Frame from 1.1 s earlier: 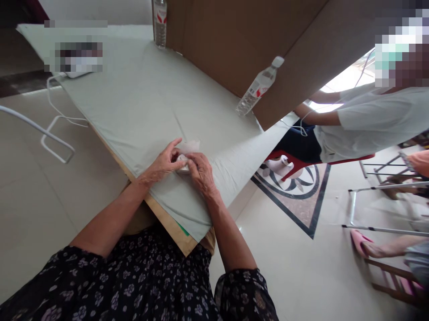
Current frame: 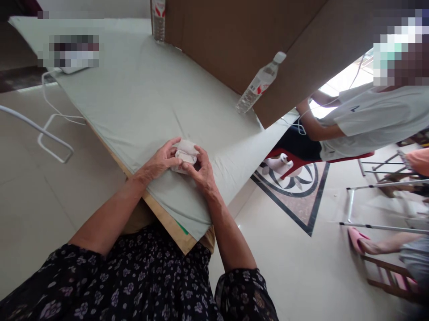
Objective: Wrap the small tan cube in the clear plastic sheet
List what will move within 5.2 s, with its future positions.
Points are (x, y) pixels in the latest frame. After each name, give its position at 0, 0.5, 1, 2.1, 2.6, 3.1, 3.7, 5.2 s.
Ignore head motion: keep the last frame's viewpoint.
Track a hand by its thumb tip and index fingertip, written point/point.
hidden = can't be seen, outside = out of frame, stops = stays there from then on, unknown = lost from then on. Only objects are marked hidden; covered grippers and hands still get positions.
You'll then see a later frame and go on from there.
small tan cube: (184, 161) (184, 164) (184, 166) (181, 157) (182, 156) (181, 156) stops
left hand: (183, 160)/(182, 138) (183, 161)/(182, 139) (186, 160)/(184, 140) (177, 148)/(182, 150) (177, 148)/(181, 151) (177, 153)/(178, 148) (176, 153)/(177, 148) (177, 155)/(177, 143)
right hand: (183, 163)/(191, 146) (184, 164)/(195, 143) (189, 141)/(189, 137) (188, 164)/(195, 147) (178, 162)/(182, 149) (179, 161)/(180, 148) (180, 160)/(180, 150) (183, 152)/(184, 156)

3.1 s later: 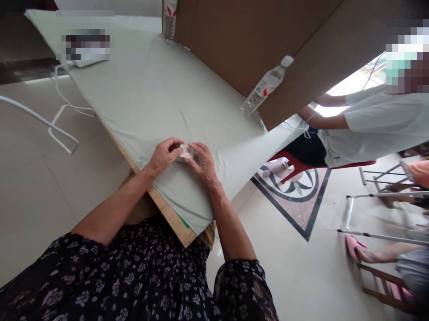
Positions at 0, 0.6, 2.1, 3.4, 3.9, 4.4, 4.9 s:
translucent plastic sheet: (186, 152) (185, 153) (184, 150) (197, 141) (193, 140) (198, 136) (202, 134)
left hand: (182, 149)/(183, 144) (181, 149)/(182, 144) (181, 152)/(182, 140) (190, 156)/(190, 146) (187, 157)/(187, 144) (166, 140)/(165, 139) (190, 142)/(195, 137)
right hand: (184, 158)/(185, 145) (184, 157)/(185, 147) (188, 148)/(188, 153) (220, 97)/(216, 103) (199, 147)/(200, 152) (216, 143)/(216, 144) (202, 139)/(199, 137)

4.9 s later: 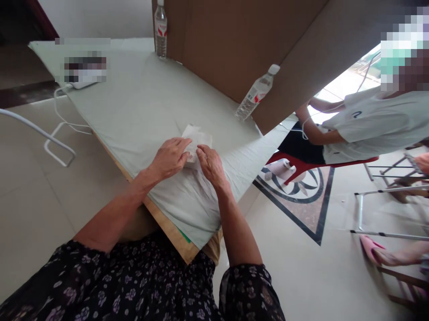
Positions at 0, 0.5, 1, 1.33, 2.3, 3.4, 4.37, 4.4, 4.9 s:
small tan cube: (188, 160) (188, 160) (227, 149) (227, 153) (227, 153) (192, 156) (185, 161) stops
translucent plastic sheet: (196, 144) (189, 154) (185, 156) (184, 156) stops
left hand: (185, 153)/(190, 147) (173, 164)/(166, 165) (175, 172)/(167, 162) (175, 172)/(166, 161) (176, 176)/(176, 157) (175, 177)/(175, 152) (174, 178)/(176, 153) (174, 178)/(176, 154) (176, 183)/(176, 161)
right hand: (197, 149)/(194, 147) (194, 172)/(191, 172) (220, 155)/(226, 145) (199, 166)/(201, 154) (206, 172)/(205, 165) (192, 162)/(191, 148) (193, 170)/(191, 152) (192, 174)/(191, 158) (189, 178)/(185, 179)

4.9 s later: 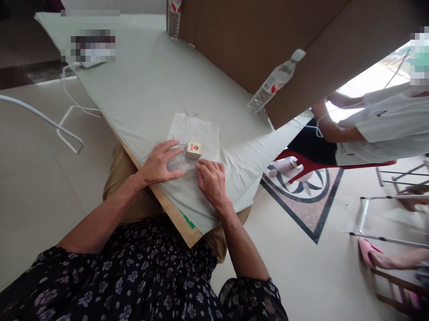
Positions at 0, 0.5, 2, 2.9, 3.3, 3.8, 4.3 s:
translucent plastic sheet: (194, 143) (195, 133) (197, 142) (194, 142) (201, 142) (206, 144) (206, 144)
left hand: (183, 172)/(184, 151) (191, 152)/(188, 154) (183, 151)/(182, 143) (174, 151)/(168, 145) (182, 149)/(178, 149) (187, 154)/(191, 153) (187, 154)/(191, 154)
right hand: (196, 169)/(192, 169) (200, 153)/(200, 157) (191, 157)/(186, 157) (184, 159)/(184, 157) (185, 158)/(184, 152) (191, 162)/(188, 160) (198, 164)/(189, 161)

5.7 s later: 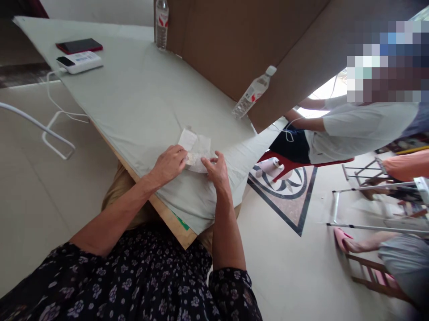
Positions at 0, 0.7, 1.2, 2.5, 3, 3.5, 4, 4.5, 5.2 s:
translucent plastic sheet: (195, 150) (195, 148) (195, 148) (192, 147) (191, 147) (192, 146) (192, 144) (192, 147) (185, 161)
left hand: (181, 158)/(186, 160) (180, 159)/(186, 160) (180, 160)/(186, 160) (184, 160)/(183, 155) (184, 161)/(189, 153) (185, 161)/(189, 153) (185, 161)/(189, 149) (185, 161)/(187, 154) (183, 161)/(185, 150)
right hand: (200, 157)/(212, 151) (194, 157)/(206, 146) (196, 155)/(208, 139) (195, 155)/(197, 138) (202, 150)/(206, 144) (187, 141)/(194, 144) (189, 140)/(190, 144) (189, 140)/(189, 142) (187, 164)/(179, 158)

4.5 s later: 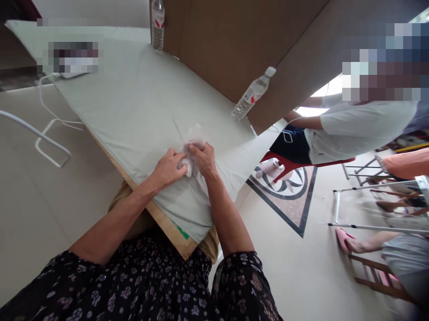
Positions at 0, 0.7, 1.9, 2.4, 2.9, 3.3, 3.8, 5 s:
translucent plastic sheet: (190, 152) (184, 166) (184, 165) (184, 164) (185, 164) (185, 163) (185, 165) (182, 167)
right hand: (188, 145)/(188, 147) (186, 169)/(177, 163) (197, 164)/(198, 158) (178, 176)/(186, 156) (178, 173)/(188, 156) (181, 169)/(194, 146) (185, 165)/(194, 149) (186, 165)/(181, 160)

